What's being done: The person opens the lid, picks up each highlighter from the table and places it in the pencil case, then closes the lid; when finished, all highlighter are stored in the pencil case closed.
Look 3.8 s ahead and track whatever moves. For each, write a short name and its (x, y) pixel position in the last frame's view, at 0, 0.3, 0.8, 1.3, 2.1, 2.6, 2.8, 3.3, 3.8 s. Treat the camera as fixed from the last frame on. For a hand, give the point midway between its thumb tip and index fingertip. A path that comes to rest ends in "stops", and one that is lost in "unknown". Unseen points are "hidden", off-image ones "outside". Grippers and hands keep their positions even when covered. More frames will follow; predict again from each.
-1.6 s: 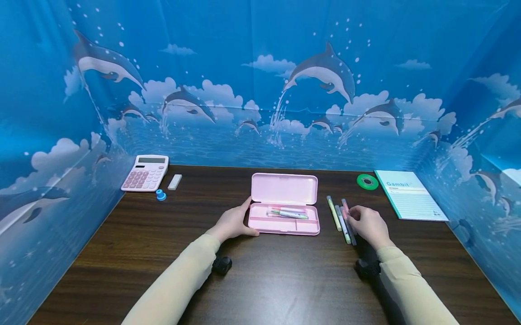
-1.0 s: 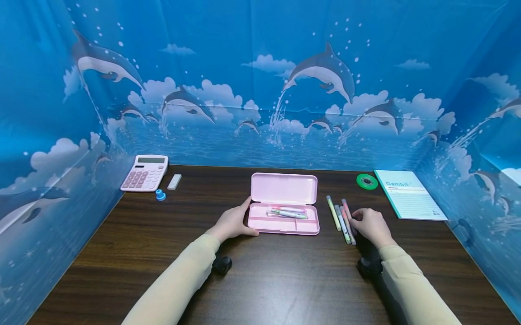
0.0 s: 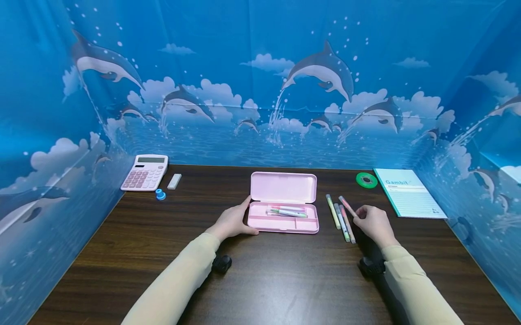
pink highlighter: (350, 209) (341, 210) (322, 212) (296, 214) (269, 219) stops
right hand: (351, 219) (342, 218) (322, 217) (298, 218) (270, 220) (272, 221) (276, 219) (298, 214) (321, 216)

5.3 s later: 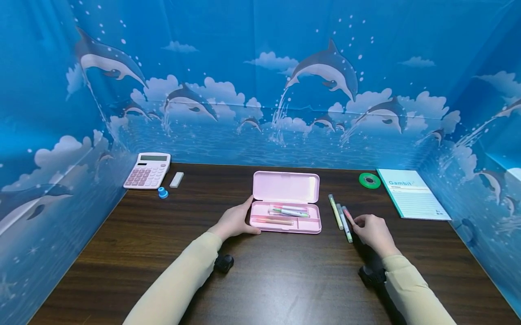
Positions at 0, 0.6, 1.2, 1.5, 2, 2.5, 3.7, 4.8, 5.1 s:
peach highlighter: (352, 220) (350, 216) (322, 216) (301, 216) (274, 219) (268, 220) (273, 224) stops
right hand: (349, 226) (349, 222) (323, 221) (307, 222) (280, 222) (268, 222) (315, 220) (348, 229) (351, 230)

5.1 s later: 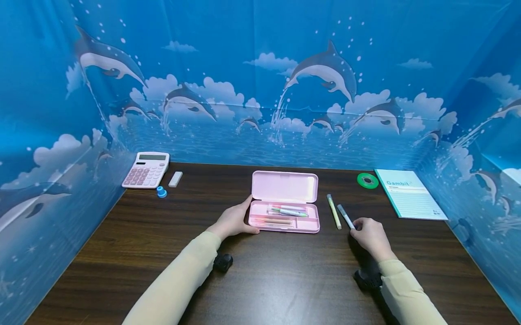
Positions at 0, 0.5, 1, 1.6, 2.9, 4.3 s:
pale blue highlighter with green tip: (348, 219) (347, 216) (335, 213) (309, 213) (272, 222) (274, 222)
right hand: (349, 230) (350, 226) (339, 222) (313, 219) (277, 220) (335, 221)

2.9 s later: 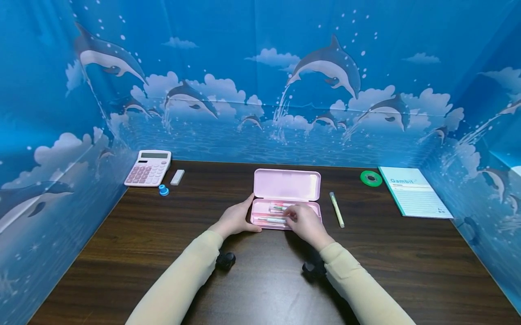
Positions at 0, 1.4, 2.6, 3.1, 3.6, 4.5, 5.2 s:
yellow highlighter: (337, 209) (337, 209) (334, 211) (335, 210) (329, 208) (292, 211) (277, 217)
right hand: (279, 219) (338, 220) (339, 225) (341, 222) (338, 218) (301, 218) (284, 219)

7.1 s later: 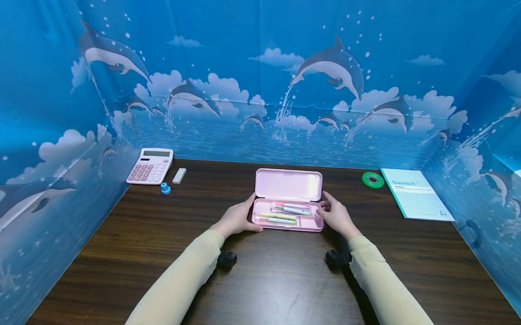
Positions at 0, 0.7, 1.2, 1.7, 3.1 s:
pink pencil case: (288, 203) (289, 204) (289, 205) (289, 209) (288, 214)
right hand: (315, 201) (313, 203) (312, 202) (317, 198) (311, 212)

